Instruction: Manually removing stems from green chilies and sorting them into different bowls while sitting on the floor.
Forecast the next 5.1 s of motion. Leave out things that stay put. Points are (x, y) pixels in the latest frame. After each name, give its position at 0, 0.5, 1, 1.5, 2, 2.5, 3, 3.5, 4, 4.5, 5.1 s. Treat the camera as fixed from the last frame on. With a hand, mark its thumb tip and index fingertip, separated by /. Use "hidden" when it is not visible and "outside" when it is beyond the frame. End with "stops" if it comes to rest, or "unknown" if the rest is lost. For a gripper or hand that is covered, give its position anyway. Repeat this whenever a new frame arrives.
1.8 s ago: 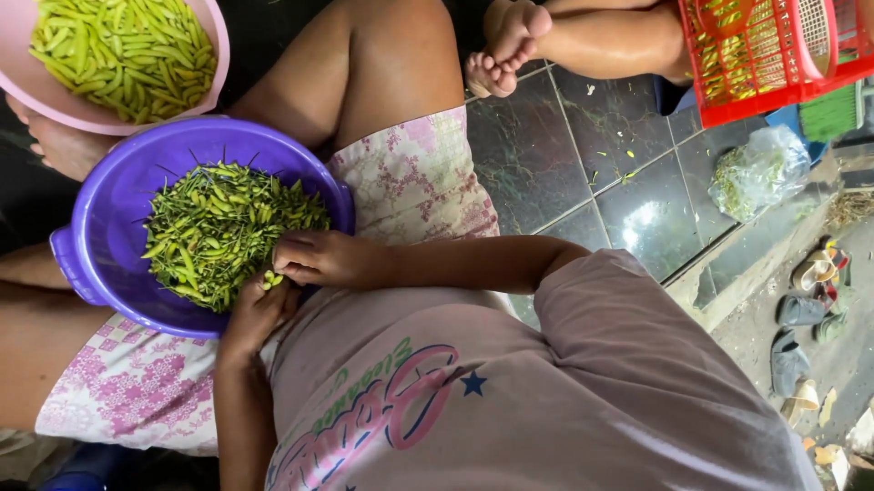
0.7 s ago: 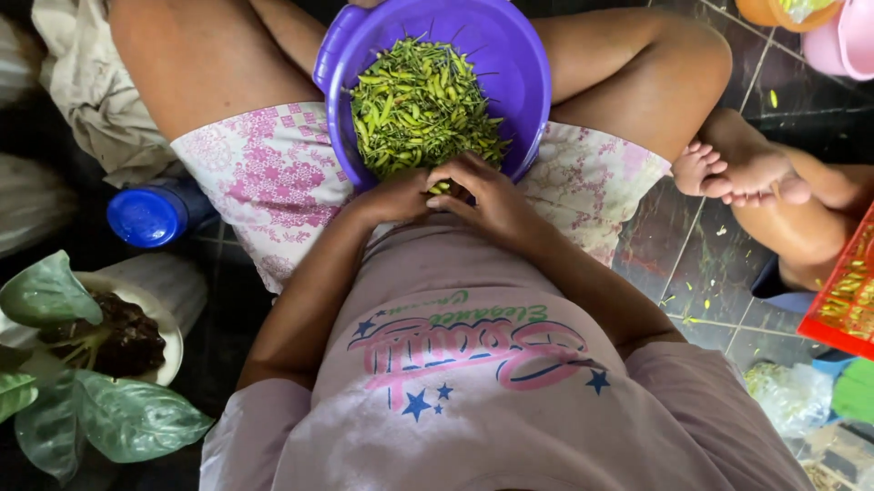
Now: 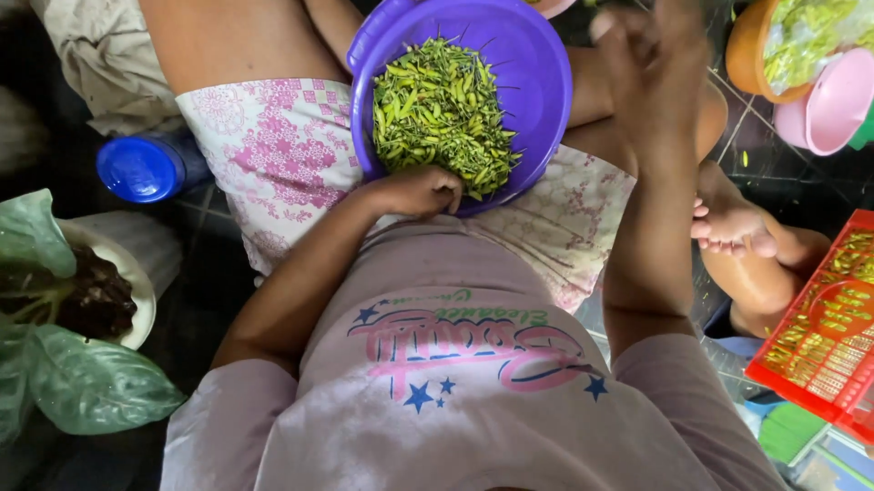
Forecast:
bunch of green chilies: hidden hidden (466, 173) (450, 192) (449, 196) (450, 193) (451, 188) stops
left hand: (447, 200)/(453, 213) (443, 202)/(447, 217) (446, 200)/(453, 214) (444, 199)/(440, 218) (449, 208)/(434, 218) (455, 202)/(439, 218) (448, 199)/(445, 216) (448, 193)/(449, 209) (446, 189)/(459, 198) (443, 200)/(440, 214) (446, 195)/(448, 210)
right hand: (588, 38)/(601, 1) (415, 111)/(402, 95) (484, 173)/(473, 166) (457, 192)/(464, 193) (457, 196)/(461, 205) (429, 108)/(424, 88) (476, 141)/(471, 129) (464, 185)/(461, 178) (457, 185)/(461, 179) (465, 182)/(461, 181) (471, 181)/(469, 171)

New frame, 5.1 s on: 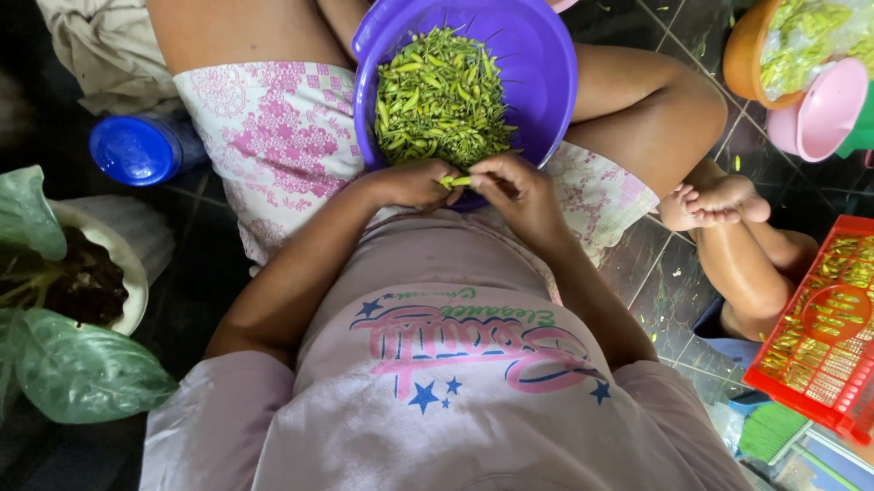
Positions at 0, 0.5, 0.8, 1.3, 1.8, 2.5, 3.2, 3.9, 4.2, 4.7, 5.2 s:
right hand: (475, 179)/(474, 168) (461, 182)/(447, 184) (473, 177)/(462, 181) (454, 177)/(454, 165) (454, 186)/(457, 180) (432, 116)/(426, 106) (479, 161)/(481, 151) (467, 183)/(470, 175) (460, 188)/(461, 183) (433, 141)/(426, 131) (477, 171)/(474, 136)

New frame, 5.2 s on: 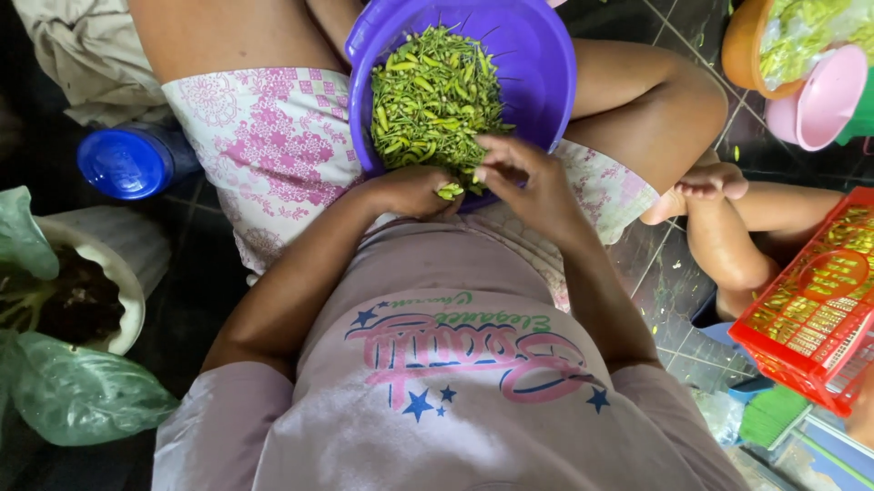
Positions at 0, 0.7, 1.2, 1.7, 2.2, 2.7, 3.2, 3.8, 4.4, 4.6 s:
right hand: (477, 175)/(473, 139) (471, 184)/(473, 177) (461, 198)/(469, 184) (456, 133)/(460, 107) (505, 140)/(514, 127) (491, 158)/(488, 147) (505, 147)/(500, 131) (474, 193)/(470, 188) (458, 194)/(466, 194) (457, 195)/(464, 196)

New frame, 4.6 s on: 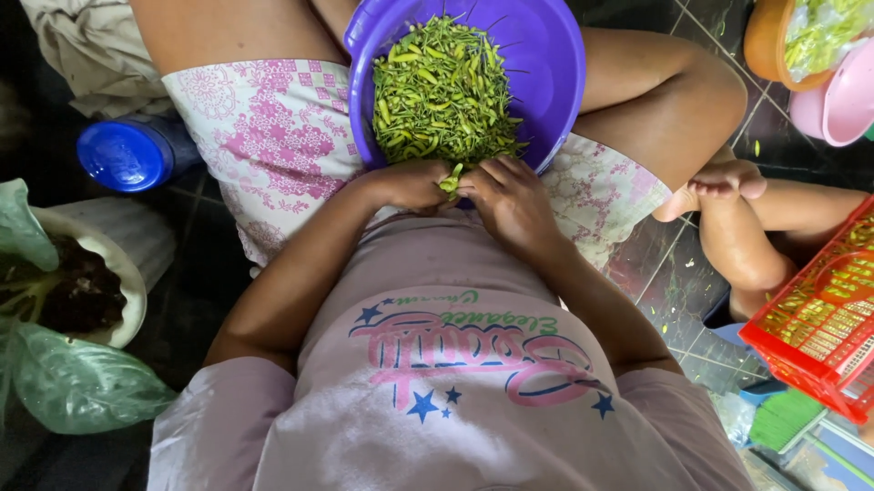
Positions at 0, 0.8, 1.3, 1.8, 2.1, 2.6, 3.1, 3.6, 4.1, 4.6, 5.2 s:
handful of chilies and stems: hidden hidden hidden (500, 118) (487, 68) hidden hidden hidden hidden hidden hidden
right hand: (458, 187)/(465, 188) (455, 192)/(455, 187) (523, 143)/(523, 122) (493, 128)/(504, 94) (495, 85)/(499, 56) (477, 128)/(484, 110) (472, 180)/(472, 172) (468, 184)/(469, 176) (469, 187)/(473, 178) (456, 196)/(461, 191) (470, 176)/(480, 127)

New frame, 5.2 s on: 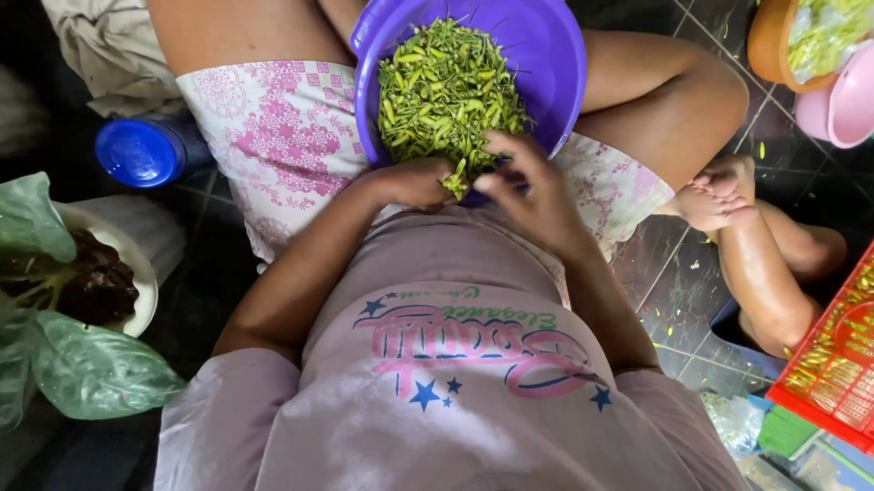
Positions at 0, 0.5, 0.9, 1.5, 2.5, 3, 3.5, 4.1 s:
right hand: (478, 177)/(488, 129) (445, 205)/(437, 184) (456, 199)/(447, 186) outside/(609, 9) (470, 187)/(470, 182) (457, 190)/(459, 189) (472, 114)/(471, 103) (487, 162)/(484, 152)

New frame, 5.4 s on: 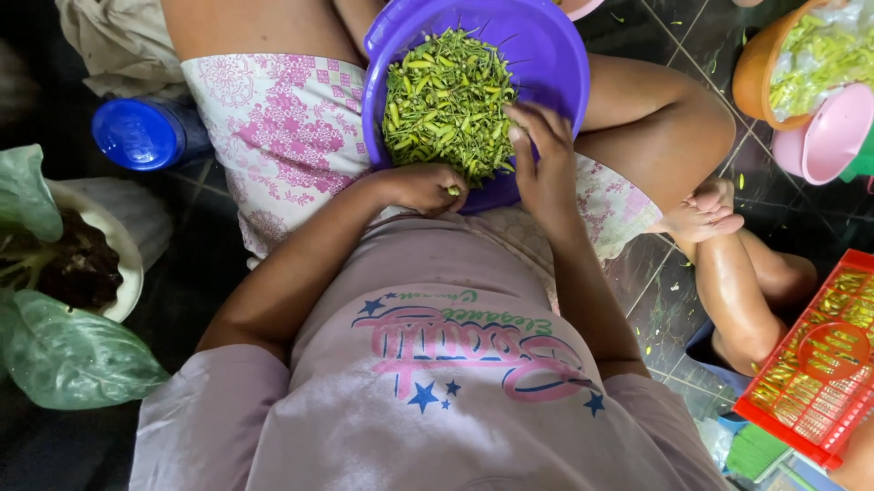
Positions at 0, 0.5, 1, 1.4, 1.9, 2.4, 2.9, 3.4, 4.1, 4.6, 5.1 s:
right hand: (510, 134)/(499, 119) (493, 136)/(495, 132) (471, 185)/(471, 184) (467, 187)/(466, 178) (472, 177)/(463, 168) (509, 126)/(496, 105) (489, 134)/(491, 129) (485, 197)/(490, 194) (472, 190)/(473, 185) (497, 172)/(493, 169) (484, 196)/(486, 195)

